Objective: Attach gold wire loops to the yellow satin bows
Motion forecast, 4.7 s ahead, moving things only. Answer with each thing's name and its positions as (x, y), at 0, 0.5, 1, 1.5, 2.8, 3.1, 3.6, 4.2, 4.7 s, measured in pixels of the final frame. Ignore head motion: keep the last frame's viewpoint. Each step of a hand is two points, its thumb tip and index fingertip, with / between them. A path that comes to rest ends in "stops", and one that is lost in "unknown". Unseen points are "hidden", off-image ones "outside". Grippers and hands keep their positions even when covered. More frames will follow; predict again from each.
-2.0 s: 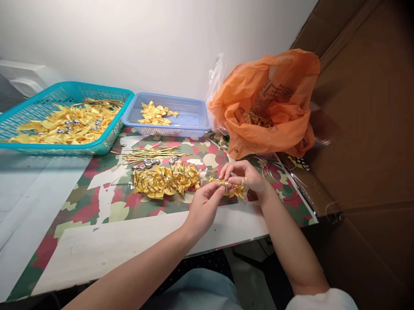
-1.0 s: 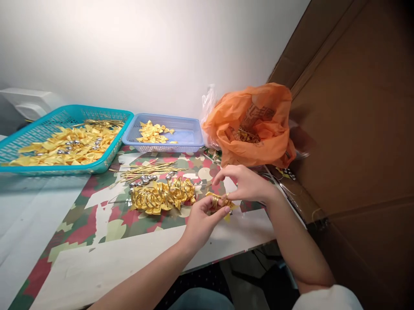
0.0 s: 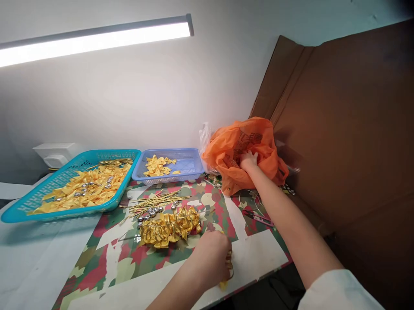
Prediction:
bunch of yellow bows with gold loops: (226, 263) (243, 253) (220, 196) (211, 187) (209, 194) (210, 192) (207, 187) (199, 181) (195, 178)
yellow satin bow with gold loop: hidden (250, 157) (226, 177) (222, 178) hidden hidden (215, 186) (206, 179) (203, 174)
left hand: (223, 272)/(221, 263) (254, 242)/(244, 244) (218, 180)/(223, 183) (210, 176)/(213, 182) (219, 193)/(216, 192) (219, 195)/(214, 193) (215, 186)/(212, 186) (211, 181)/(207, 181) (203, 175)/(202, 174)
right hand: (241, 160)/(238, 159) (246, 146)/(249, 150) (226, 163)/(226, 164) (222, 151)/(209, 162) (203, 171)/(195, 181) (212, 166)/(198, 179) (215, 171)/(209, 170) (207, 190)/(214, 182) (206, 177)/(205, 176)

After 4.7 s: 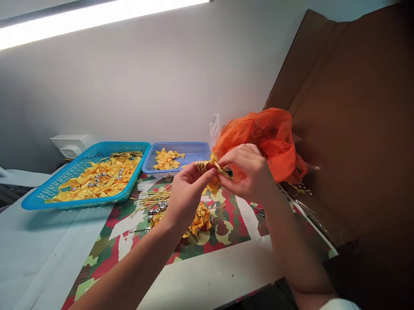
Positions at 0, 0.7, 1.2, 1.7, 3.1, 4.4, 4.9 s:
bunch of yellow bows with gold loops: (209, 173) (207, 171) (205, 168) (205, 172) (204, 171) (241, 223) (235, 205)
yellow satin bow with gold loop: (218, 169) (221, 165) (220, 163) (220, 164) (221, 166) (234, 160) (234, 163)
left hand: (219, 169)/(216, 168) (215, 166)/(212, 169) (213, 166)/(211, 166) (214, 165)/(214, 167) (214, 170)/(207, 185) (237, 214)/(238, 221) (233, 202)/(233, 201)
right hand: (221, 172)/(220, 171) (221, 166)/(228, 171) (220, 163)/(227, 165) (222, 164)/(225, 172) (225, 167)/(225, 175) (242, 161)/(245, 167) (241, 163)/(244, 168)

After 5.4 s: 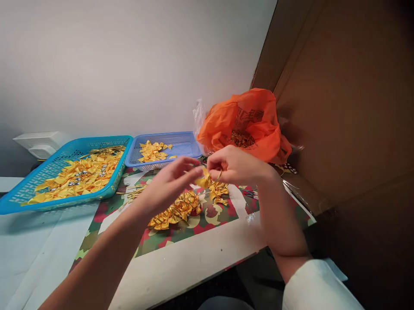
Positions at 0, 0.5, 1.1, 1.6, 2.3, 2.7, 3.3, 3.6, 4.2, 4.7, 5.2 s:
yellow satin bow with gold loop: (205, 178) (203, 236) (204, 241) (207, 236) (211, 240) (213, 241) (213, 241) (214, 240) (214, 240) (214, 241) (210, 238)
small dark thread snips: (250, 194) (250, 194) (257, 196) (269, 196) (228, 234) (227, 237) (221, 236) (221, 236) (223, 236) (223, 236) (229, 236)
left hand: (202, 172)/(200, 169) (207, 240)/(201, 227) (206, 241)/(200, 237) (208, 239)/(198, 239) (214, 243)/(216, 231) (215, 244)/(217, 232) (215, 244)/(217, 232) (215, 243)/(217, 231) (215, 244)/(216, 229) (215, 243)/(217, 229) (211, 241)/(212, 234)
right hand: (214, 174)/(218, 180) (210, 235)/(213, 242) (257, 198)/(258, 193) (268, 196)/(264, 197) (231, 235)/(226, 235) (230, 239)/(226, 238) (226, 237)/(224, 241) (225, 236)/(225, 242) (226, 238)/(223, 239) (225, 236)/(224, 241) (234, 239)/(229, 239)

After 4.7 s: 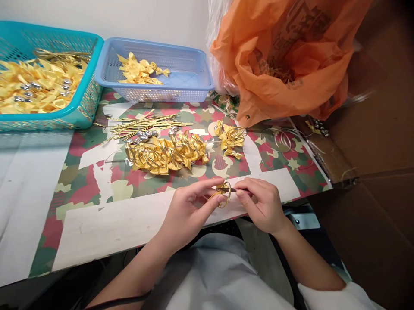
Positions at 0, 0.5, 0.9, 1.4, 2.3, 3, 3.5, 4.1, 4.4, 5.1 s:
yellow satin bow with gold loop: (222, 193) (219, 190) (219, 191) (216, 187) (215, 188) (215, 187) (213, 182) (217, 184) (215, 186) (219, 190)
small dark thread snips: (235, 190) (242, 191) (240, 193) (248, 196) (231, 191) (232, 191) (264, 166) (242, 188) (237, 186) (266, 157)
left hand: (224, 196)/(226, 181) (220, 193)/(221, 187) (223, 198)/(225, 182) (219, 186)/(215, 188) (217, 181)/(215, 189) (217, 181)/(217, 188) (209, 179)/(214, 182) (220, 189)/(214, 186) (220, 189)/(212, 186) (222, 191)/(214, 191)
right hand: (236, 190)/(233, 194) (246, 194)/(239, 192) (244, 199)/(238, 189) (251, 203)/(243, 192) (233, 199)/(229, 184) (236, 197)/(233, 186) (263, 170)/(259, 163) (243, 191)/(238, 189) (237, 189)/(233, 185) (262, 159)/(265, 156)

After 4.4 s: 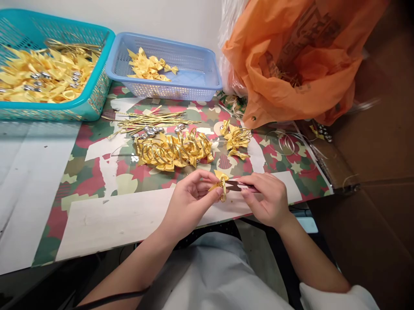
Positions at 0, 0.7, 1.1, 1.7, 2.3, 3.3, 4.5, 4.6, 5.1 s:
yellow satin bow with gold loop: (221, 184) (224, 189) (224, 186) (226, 187) (258, 193) (256, 155) (256, 153) stops
small dark thread snips: (240, 186) (269, 160) stops
left hand: (226, 187)/(217, 185) (227, 190)/(219, 190) (228, 188)/(213, 189) (231, 189)/(211, 192) (222, 198)/(222, 200) (249, 129)/(234, 130) (252, 139)/(239, 136) (252, 144)/(238, 139) (245, 143)/(239, 140)
right hand: (242, 189)/(238, 185) (266, 161)/(269, 158) (260, 171)/(258, 165) (247, 198)/(238, 188) (265, 180)/(258, 182) (260, 148)/(265, 147) (258, 151)/(261, 150) stops

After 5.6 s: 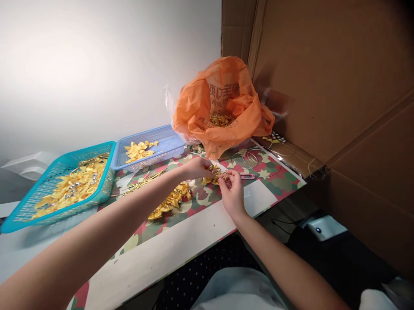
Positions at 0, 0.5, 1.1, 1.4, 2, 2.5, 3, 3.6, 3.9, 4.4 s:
bunch of yellow bows with gold loops: (213, 176) (214, 175) (209, 184) (208, 193) (214, 197) stops
left hand: (215, 177)/(207, 176) (217, 178)/(210, 178) (204, 182)/(207, 190) (204, 194)/(210, 194) (208, 197)/(212, 199) (208, 195)/(212, 200) (212, 196)/(212, 198) (212, 197)/(209, 200) stops
right hand: (220, 178)/(225, 173) (217, 179)/(223, 171) (209, 186)/(218, 167) (206, 192)/(216, 173) (212, 193)/(221, 177) (213, 193)/(222, 177) (212, 195)/(221, 178) (212, 199)/(218, 181) stops

